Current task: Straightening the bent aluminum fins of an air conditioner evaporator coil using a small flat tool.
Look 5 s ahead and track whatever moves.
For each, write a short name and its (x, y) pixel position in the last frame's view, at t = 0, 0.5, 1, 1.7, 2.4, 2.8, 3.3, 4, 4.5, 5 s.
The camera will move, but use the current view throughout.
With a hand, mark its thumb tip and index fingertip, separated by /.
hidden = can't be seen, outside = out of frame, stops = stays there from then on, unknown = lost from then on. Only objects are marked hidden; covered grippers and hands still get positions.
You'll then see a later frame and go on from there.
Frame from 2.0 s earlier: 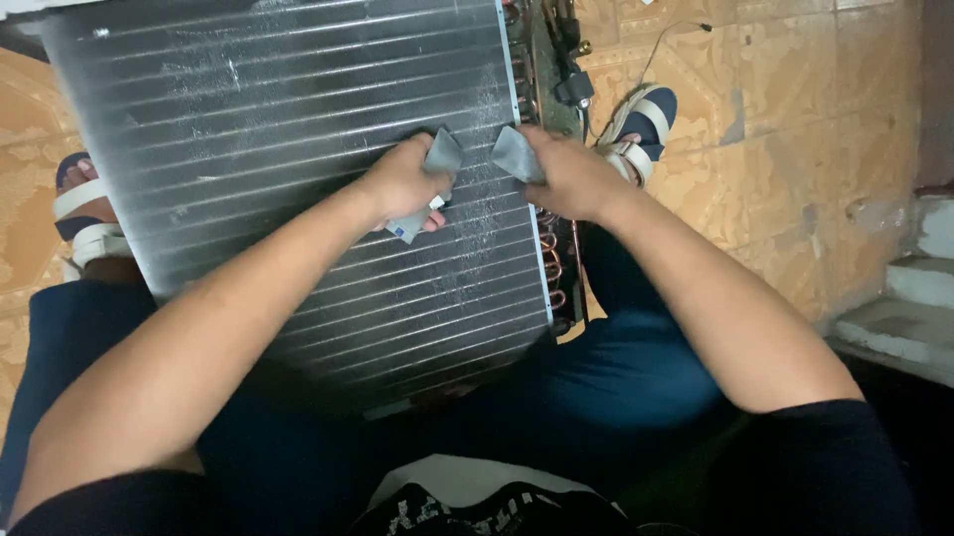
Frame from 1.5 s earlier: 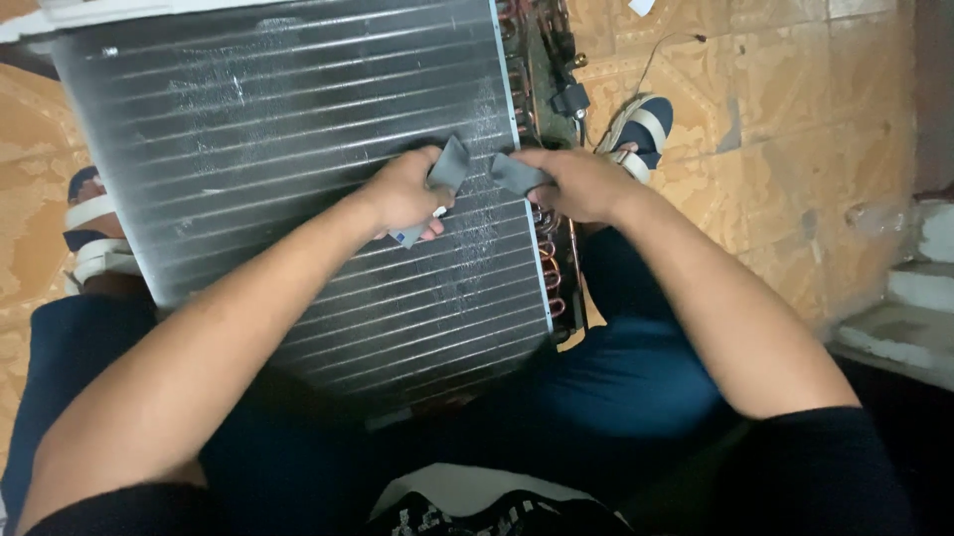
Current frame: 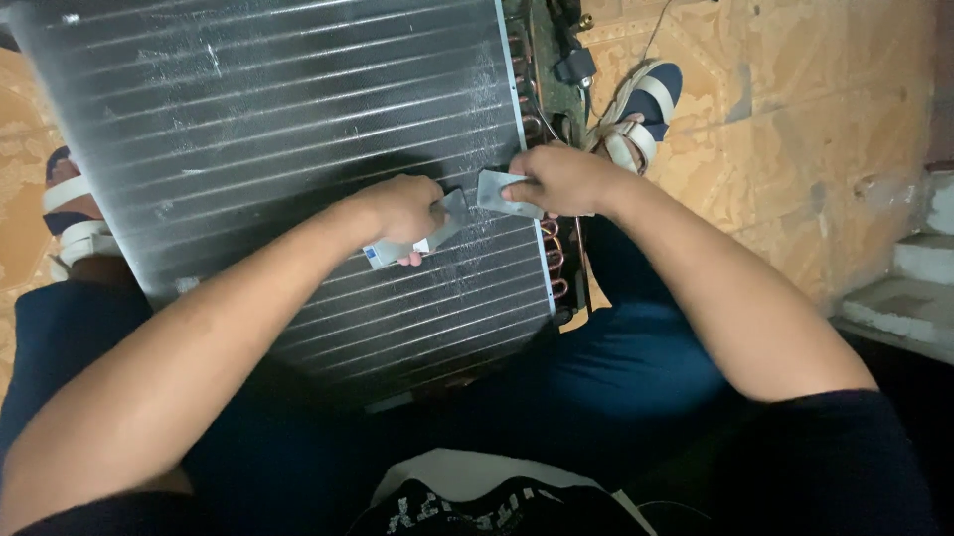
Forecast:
flat gray metal tool with blue label: (423, 231) (428, 227) (429, 227) (436, 238) (438, 237) (439, 235) (423, 218) (421, 201) (411, 112) (406, 114)
left hand: (437, 219)/(437, 216) (442, 215)/(441, 219) (443, 216)/(441, 220) (451, 217)/(450, 231) (459, 226)/(459, 231) (465, 217)/(471, 221) (440, 206)/(455, 206) (439, 189)/(450, 191) (439, 116)/(430, 99) (431, 132)/(426, 118)
right hand: (511, 192)/(521, 195) (504, 197)/(517, 200) (503, 198)/(514, 203) (498, 207)/(515, 207) (498, 211)/(490, 190) (499, 208)/(489, 192) (511, 201)/(499, 186) (517, 196)/(521, 181) (517, 190)/(520, 172) (512, 197)/(516, 173)

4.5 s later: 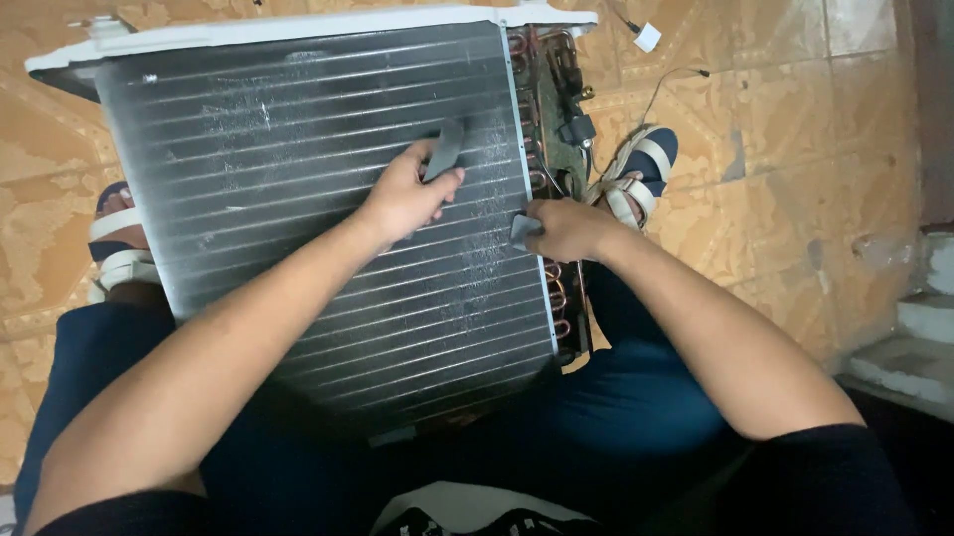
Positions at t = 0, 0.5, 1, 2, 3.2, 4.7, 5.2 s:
flat gray metal tool with blue label: (434, 168) (430, 170) (429, 181) (277, 14) (399, 105) (429, 298) (442, 310)
flat gray metal tool with white label: (531, 231) (530, 231) (528, 234) (668, 62) (738, 44) (516, 274) (512, 277)
left hand: (459, 172)/(451, 157) (451, 186)/(447, 173) (447, 199)/(440, 183) (304, 24)/outside (407, 117)/(382, 54) (444, 292)/(448, 272) (462, 303)/(459, 286)
right hand: (527, 238)/(530, 221) (523, 245)/(527, 222) (523, 248)/(529, 226) (663, 56)/(668, 25) (734, 46)/(784, 0) (515, 278)/(518, 265) (508, 276)/(508, 262)

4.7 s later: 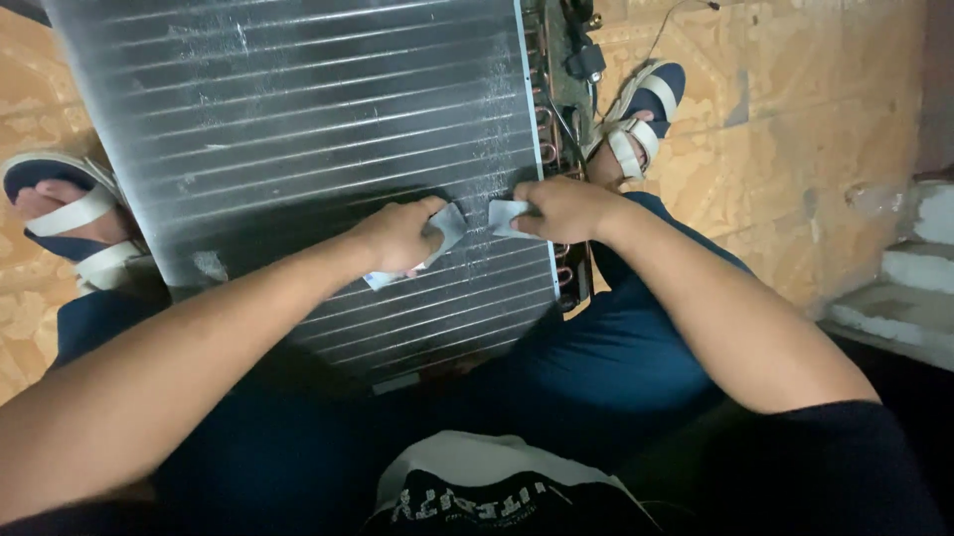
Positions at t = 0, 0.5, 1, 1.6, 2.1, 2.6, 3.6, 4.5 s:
flat gray metal tool with blue label: (423, 247) (438, 260) (438, 259) (437, 258) (441, 253) (447, 256) (400, 190) (414, 174)
flat gray metal tool with white label: (517, 220) (513, 224) (514, 224) (511, 221) (511, 220) (519, 231) (543, 157) (524, 199)
left hand: (440, 240)/(443, 219) (460, 251)/(456, 234) (458, 251)/(456, 227) (457, 248)/(455, 226) (458, 244)/(458, 221) (456, 245)/(458, 219) (421, 173)/(430, 152) (428, 165)/(437, 140)
right hand: (517, 225)/(518, 211) (509, 222)/(507, 208) (510, 220)/(505, 197) (512, 216)/(505, 197) (510, 217)/(509, 204) (503, 229)/(504, 214) (547, 168)/(533, 146) (526, 221)/(522, 191)

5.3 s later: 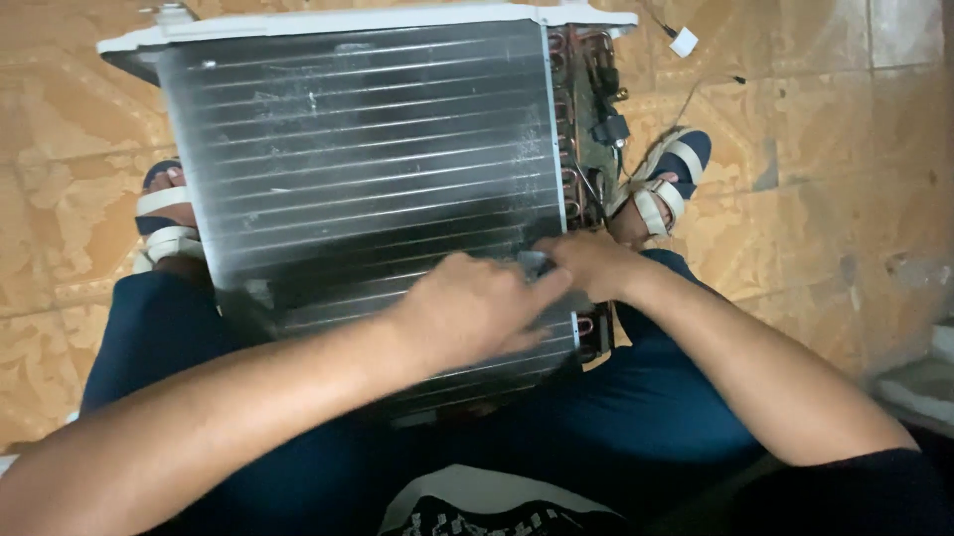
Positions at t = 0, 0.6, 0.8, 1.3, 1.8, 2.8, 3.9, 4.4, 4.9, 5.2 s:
flat gray metal tool with blue label: (456, 262) (454, 303) (452, 302) (464, 256) (471, 276) (461, 259) (482, 263) (471, 268) stops
flat gray metal tool with white label: (535, 265) (523, 291) (550, 266) (550, 255) (531, 266) (544, 233) (533, 242) stops
left hand: (537, 323)/(552, 276) (418, 343)/(468, 282) (411, 357)/(437, 314) (435, 282)/(459, 257) (449, 286)/(464, 264) (430, 276)/(452, 239) (480, 273)/(478, 248) (462, 274)/(459, 253) (463, 284)/(462, 254) (467, 282)/(464, 253)
right hand: (544, 280)/(537, 258) (551, 318)/(522, 287) (588, 280)/(556, 248) (571, 271)/(557, 243) (542, 270)/(534, 253) (558, 248)/(550, 227) (532, 247)/(536, 233) stops

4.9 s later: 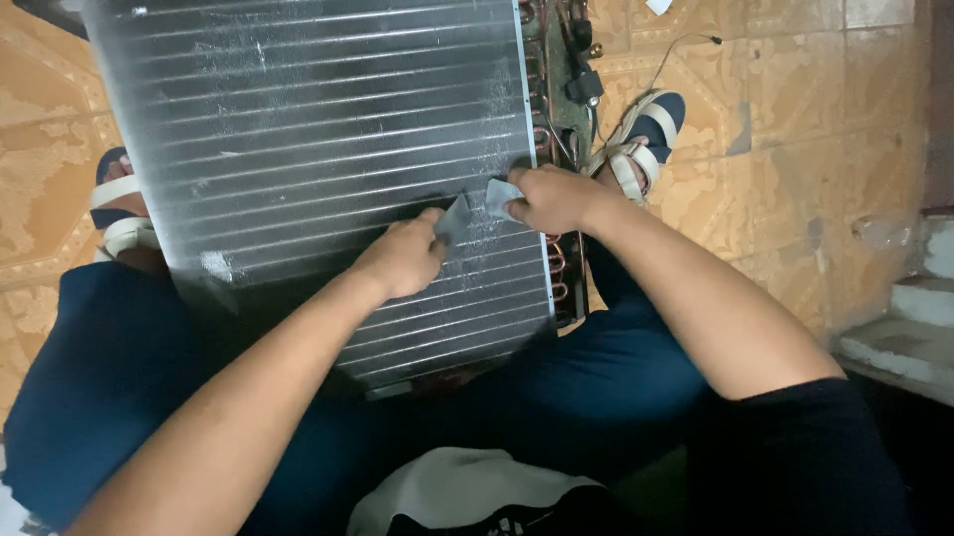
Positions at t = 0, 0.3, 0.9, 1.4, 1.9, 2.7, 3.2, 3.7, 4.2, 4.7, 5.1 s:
flat gray metal tool with blue label: (449, 231) (452, 232) (452, 235) (446, 253) (452, 254) (454, 253) (455, 258) (464, 260) (440, 246) (454, 256) (454, 257)
flat gray metal tool with white label: (510, 201) (507, 205) (510, 207) (511, 234) (511, 238) (517, 243) (515, 242) (516, 241) (519, 230) (516, 243) (513, 247)
left hand: (439, 249)/(438, 219) (443, 247)/(439, 217) (441, 235)/(443, 223) (436, 255)/(437, 242) (443, 253)/(445, 248) (445, 256)/(448, 262) (454, 262)/(454, 255) (462, 261)/(466, 253) (437, 240)/(444, 234) (449, 258)/(454, 255) (450, 257)/(455, 259)
right hand: (511, 207)/(515, 191) (511, 214)/(514, 197) (512, 213)/(514, 190) (513, 238)/(516, 231) (507, 239)/(514, 234) (500, 237)/(520, 243) (492, 243)/(486, 216) (495, 239)/(486, 219) (506, 225)/(488, 204) (492, 241)/(482, 216) (492, 249)/(484, 218)

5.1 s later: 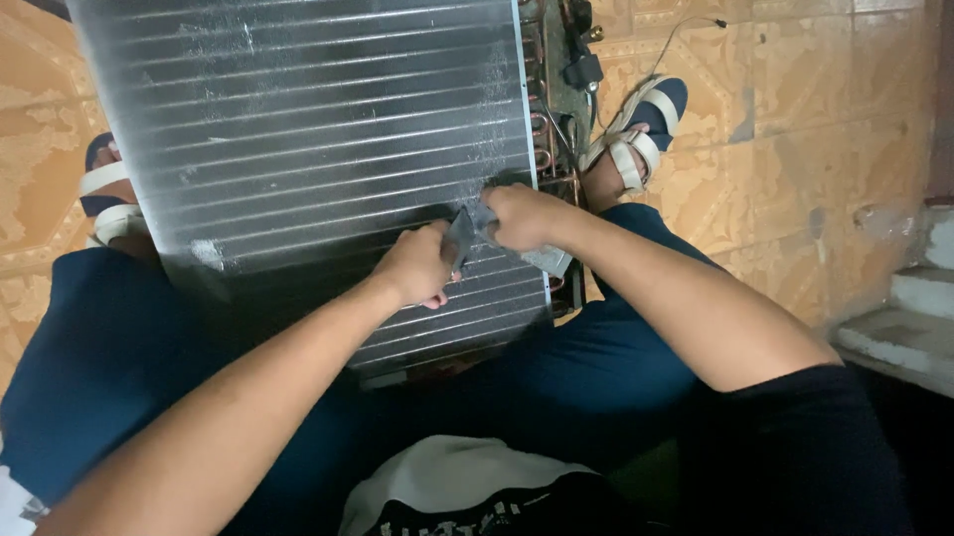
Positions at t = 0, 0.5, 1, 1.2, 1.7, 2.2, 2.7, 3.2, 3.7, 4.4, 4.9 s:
left hand: (449, 248)/(455, 249) (449, 246)/(456, 248) (455, 252)/(459, 258) (451, 253)/(458, 258) (444, 250)/(448, 230) (449, 247)/(454, 237) (445, 251)/(450, 240) (448, 255)/(450, 242) (448, 255)/(456, 236) (449, 255)/(449, 231) (456, 260)/(455, 243)

